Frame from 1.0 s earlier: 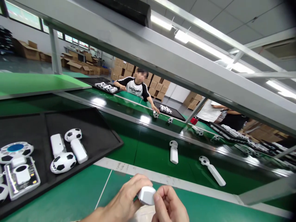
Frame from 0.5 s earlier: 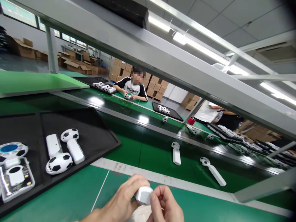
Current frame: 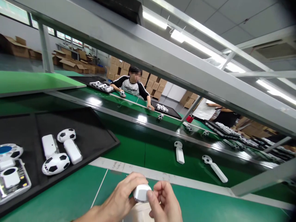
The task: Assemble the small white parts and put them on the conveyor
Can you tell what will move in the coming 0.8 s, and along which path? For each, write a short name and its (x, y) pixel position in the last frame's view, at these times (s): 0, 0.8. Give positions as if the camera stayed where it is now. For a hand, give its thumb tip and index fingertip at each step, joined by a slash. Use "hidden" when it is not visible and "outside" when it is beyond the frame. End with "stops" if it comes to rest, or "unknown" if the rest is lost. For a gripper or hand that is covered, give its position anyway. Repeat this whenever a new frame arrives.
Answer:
white soccer-ball handheld fan body: (142, 194) (148, 147)
left hand: (143, 194)/(149, 190) (147, 170)/(152, 171)
right hand: (148, 188)/(153, 193) (162, 206)/(158, 213)

